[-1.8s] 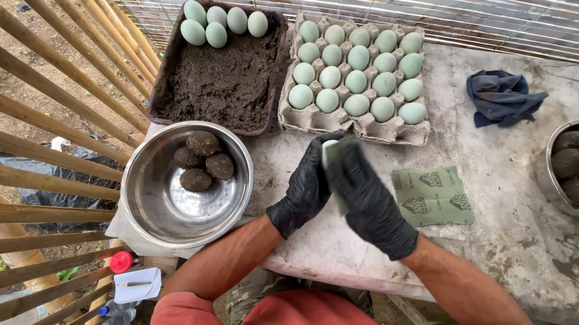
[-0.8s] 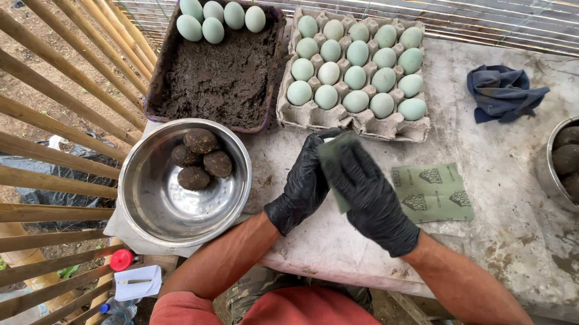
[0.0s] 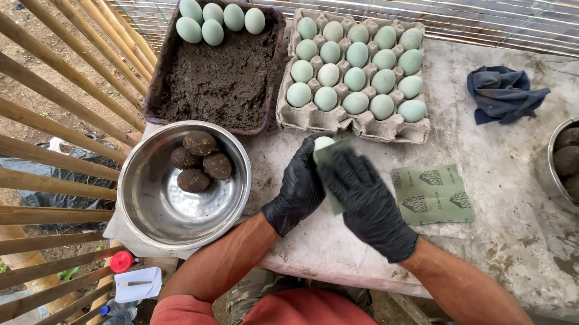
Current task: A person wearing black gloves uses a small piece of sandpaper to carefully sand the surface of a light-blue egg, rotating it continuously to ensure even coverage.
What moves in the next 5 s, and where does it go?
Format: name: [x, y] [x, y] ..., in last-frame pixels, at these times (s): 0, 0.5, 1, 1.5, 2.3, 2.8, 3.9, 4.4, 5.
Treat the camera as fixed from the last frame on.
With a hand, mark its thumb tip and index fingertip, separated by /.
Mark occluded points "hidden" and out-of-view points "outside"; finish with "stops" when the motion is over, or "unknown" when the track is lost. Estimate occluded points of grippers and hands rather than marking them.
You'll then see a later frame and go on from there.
light-blue egg: [324, 148] [326, 152] [330, 156] [334, 160] [329, 145] [335, 158] [327, 145] [326, 150] [321, 141]
small green sandpaper piece: [333, 174] [345, 167] [337, 178] [348, 168] [331, 176] [352, 160] [334, 169] [346, 157] [332, 161]
left hand: [320, 136]/[337, 129] [317, 138]/[333, 134] [323, 146]/[339, 148] [317, 141]/[338, 144] [322, 136]/[333, 132] [324, 143]/[337, 138] [321, 139]/[334, 134] [318, 139]/[329, 132] [319, 131]/[339, 134]
right hand: [346, 197]/[320, 168] [348, 181]/[332, 154] [342, 192]/[325, 168] [352, 180]/[342, 151] [335, 196]/[320, 166] [350, 174]/[345, 143] [342, 192]/[321, 164] [357, 186]/[337, 147] [353, 193]/[323, 160]

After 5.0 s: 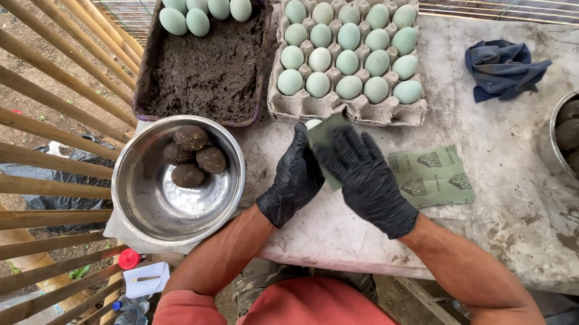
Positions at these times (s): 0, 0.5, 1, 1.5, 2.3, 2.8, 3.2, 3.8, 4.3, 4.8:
light-blue egg: [315, 128] [312, 134] [315, 139] [315, 133] [320, 140] [324, 144] [320, 143] hidden hidden hidden
small green sandpaper piece: [327, 149] [327, 149] [336, 143] [321, 163] [326, 165] [337, 145] [335, 150] [325, 157] [327, 161] [329, 159]
left hand: [311, 118]/[333, 120] [301, 115]/[322, 124] [311, 106]/[330, 126] [302, 118]/[323, 125] [313, 128]/[334, 130] [317, 129]/[326, 126] [315, 125]/[324, 122] [319, 130]/[323, 123] [306, 136]/[326, 132] [310, 137]/[325, 140]
right hand: [351, 180]/[318, 148] [344, 177]/[312, 153] [348, 173]/[322, 140] [328, 185]/[308, 158] [339, 188]/[317, 156] [351, 168]/[329, 133] [346, 178]/[323, 143] [328, 183]/[317, 146] [328, 175]/[322, 153] [330, 172]/[319, 146]

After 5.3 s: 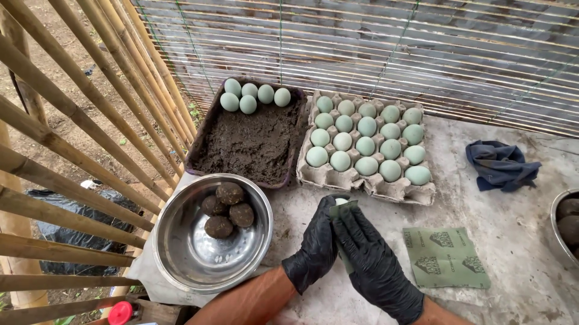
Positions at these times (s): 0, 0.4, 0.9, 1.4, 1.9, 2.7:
light-blue egg: [342, 204] [340, 201] [344, 213] [344, 213] [343, 203] [347, 221]
small green sandpaper piece: [343, 233] [345, 229] [356, 222] [357, 219] [350, 228] [358, 221]
left hand: [324, 201]/[348, 199] [328, 198]/[348, 194] [338, 201]/[356, 198] [329, 199]/[354, 201] [332, 207]/[327, 191] [324, 196]/[350, 203]
right hand: [340, 245]/[333, 221] [348, 241]/[335, 217] [351, 236]/[351, 209] [349, 231]/[352, 206] [348, 243]/[339, 216] [360, 234]/[353, 208]

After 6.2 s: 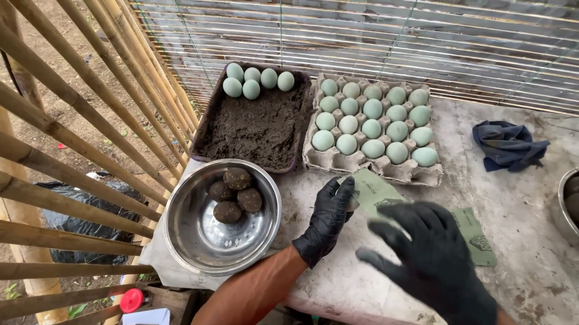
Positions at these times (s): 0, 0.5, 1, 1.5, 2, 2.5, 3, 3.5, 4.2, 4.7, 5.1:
light-blue egg: hidden [357, 204] [353, 201] [348, 199] [350, 197] [351, 196] [352, 194] [346, 192] [341, 186] [350, 192] [344, 188]
small green sandpaper piece: [373, 192] [369, 202] [353, 211] [367, 195] [348, 212] [360, 202] [366, 196] [358, 202] [346, 213] [367, 200] [352, 212]
left hand: [351, 179]/[355, 182] [349, 182]/[360, 184] [340, 183]/[357, 188] [336, 179]/[346, 187] [336, 180]/[350, 180] [342, 188]/[349, 188] [348, 187]/[354, 192] [335, 179]/[357, 185] [327, 176]/[351, 184] [350, 188]/[357, 180] [334, 180]/[355, 181]
right hand: [354, 255]/[374, 227] [372, 212]/[363, 191] [369, 219]/[352, 199] [371, 210]/[360, 187] [367, 225]/[344, 204] [378, 223]/[354, 195] [371, 209]/[361, 186] [364, 214]/[355, 191] [366, 222]/[342, 204] [366, 211]/[361, 189] [360, 221]/[350, 201]

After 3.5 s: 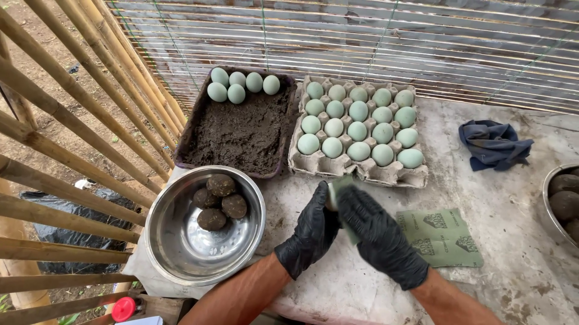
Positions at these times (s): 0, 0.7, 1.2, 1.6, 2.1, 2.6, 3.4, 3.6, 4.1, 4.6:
small green sandpaper piece: [345, 207] [333, 218] [352, 205] [337, 218] [350, 204] [345, 208] [343, 209] [353, 201] [340, 213] [354, 206]
left hand: [321, 183]/[344, 189] [313, 181]/[338, 187] [336, 193]/[343, 185] [320, 184]/[342, 185] [327, 188]/[335, 183] stops
right hand: [351, 218]/[341, 196] [353, 226]/[327, 209] [352, 215]/[345, 194] [346, 226]/[333, 207] [352, 219]/[344, 197] [350, 224]/[336, 203] [352, 222]/[340, 204] [362, 221]/[346, 196] [347, 225]/[336, 204] [356, 220]/[348, 196]

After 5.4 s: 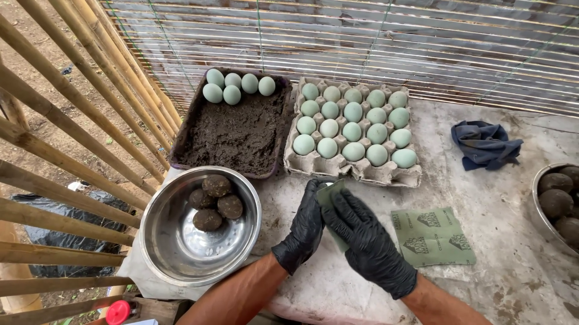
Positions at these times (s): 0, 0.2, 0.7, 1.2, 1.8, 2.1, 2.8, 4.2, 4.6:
light-blue egg: [329, 187] [333, 198] hidden hidden [327, 197] [328, 196] [334, 184] hidden [330, 196]
small green sandpaper piece: [333, 213] [349, 202] [340, 208] [342, 210] [339, 211] [340, 210] [336, 211] [337, 210] [347, 201]
left hand: [325, 189]/[333, 187] [325, 189]/[340, 186] [322, 186]/[340, 188] [328, 188]/[339, 184] [312, 183]/[339, 187] [310, 181]/[339, 181] [327, 186]/[335, 181] stops
right hand: [340, 225]/[327, 204] [350, 218]/[343, 194] [338, 223]/[331, 199] [337, 225]/[336, 201] [340, 220]/[335, 197] [340, 222]/[334, 199] [339, 221]/[328, 198] [340, 223]/[327, 205] [347, 212]/[337, 193]

